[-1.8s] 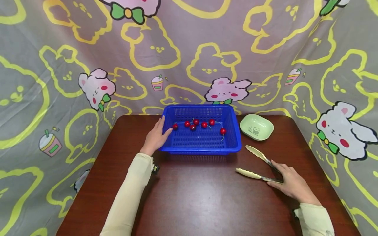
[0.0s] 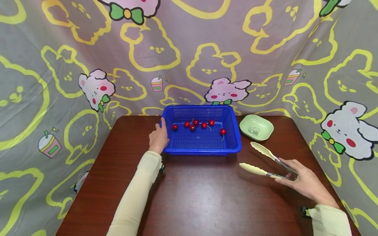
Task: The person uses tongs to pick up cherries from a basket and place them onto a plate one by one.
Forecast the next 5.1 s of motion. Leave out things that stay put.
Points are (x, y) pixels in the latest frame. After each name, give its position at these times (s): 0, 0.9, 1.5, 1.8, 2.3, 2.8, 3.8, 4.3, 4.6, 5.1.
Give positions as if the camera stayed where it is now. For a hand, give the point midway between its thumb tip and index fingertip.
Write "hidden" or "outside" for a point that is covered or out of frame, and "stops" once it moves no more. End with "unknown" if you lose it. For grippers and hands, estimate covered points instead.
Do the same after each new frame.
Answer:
metal tongs with pale yellow tips: (273, 166) (265, 147) (240, 132) (230, 126) (218, 125) (214, 128) (215, 132) (216, 132) (216, 132) (216, 129)
right hand: (277, 171) (272, 153) (246, 140) (236, 131) (224, 130) (219, 131) stops

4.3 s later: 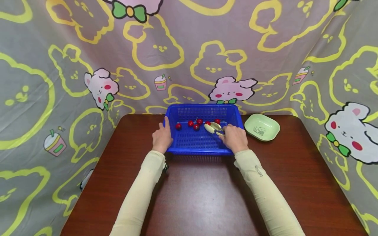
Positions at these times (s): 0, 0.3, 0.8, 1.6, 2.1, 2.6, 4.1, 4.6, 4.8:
metal tongs with pale yellow tips: (220, 132) (220, 132) (221, 129) (226, 126) (238, 123) (256, 121) (270, 128) stops
red cherry: (208, 124) (208, 123) (208, 120) (212, 114) (224, 109) (241, 105) (259, 116) (260, 119) (259, 119)
right hand: (222, 134) (222, 134) (223, 132) (229, 130) (242, 127) (259, 125) (273, 133) stops

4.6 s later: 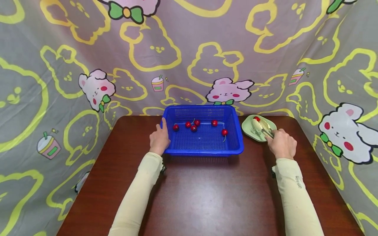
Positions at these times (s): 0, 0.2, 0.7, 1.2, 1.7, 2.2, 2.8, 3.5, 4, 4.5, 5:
metal tongs with pale yellow tips: (266, 131) (266, 131) (265, 132) (265, 132) (268, 127) (260, 120) (237, 120) (224, 125) (224, 126) stops
right hand: (270, 135) (269, 136) (268, 137) (268, 137) (271, 131) (263, 125) (242, 124) (228, 127) (227, 131) stops

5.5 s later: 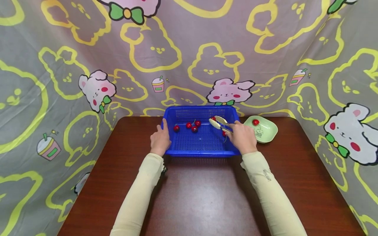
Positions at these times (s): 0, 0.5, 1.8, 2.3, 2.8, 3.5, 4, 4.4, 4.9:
metal tongs with pale yellow tips: (226, 127) (227, 124) (271, 124) (277, 129) (276, 133) (274, 135) (273, 134) (275, 134) (269, 126)
red cherry: (213, 119) (213, 113) (258, 108) (265, 116) (265, 121) (264, 124) stops
right hand: (228, 131) (230, 128) (277, 129) (281, 134) (278, 138) (276, 139) (277, 139) (278, 137) (273, 130)

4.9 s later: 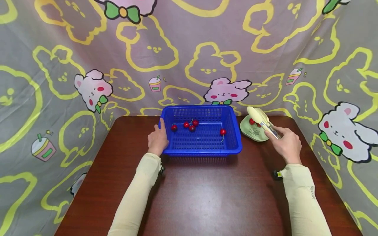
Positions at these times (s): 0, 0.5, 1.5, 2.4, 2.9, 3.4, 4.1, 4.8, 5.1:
metal tongs with pale yellow tips: (266, 125) (250, 124) (222, 128) (205, 134) (204, 133) (204, 134) (205, 132) (208, 131) (211, 129)
dark red cherry: (192, 128) (192, 128) (192, 128) (192, 128) (192, 128) (193, 128) (193, 125) (193, 122) (195, 120)
right hand: (270, 129) (255, 128) (226, 131) (207, 135) (206, 136) (207, 137) (208, 135) (211, 133) (214, 133)

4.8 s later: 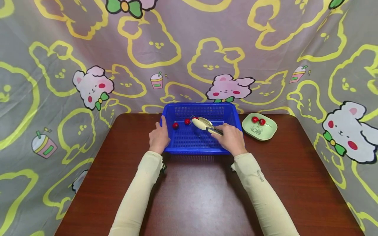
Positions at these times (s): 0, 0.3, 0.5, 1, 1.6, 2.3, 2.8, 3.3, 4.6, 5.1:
metal tongs with pale yellow tips: (210, 128) (213, 127) (216, 126) (228, 125) (240, 125) (272, 129) (273, 135) (271, 136) (258, 129) (246, 130)
dark red cherry: (195, 120) (197, 118) (199, 116) (208, 111) (222, 109) (256, 111) (258, 122) (256, 125) hidden (255, 126)
right hand: (213, 131) (216, 131) (220, 130) (232, 129) (246, 129) (277, 133) (277, 140) (275, 141) (265, 134) (252, 133)

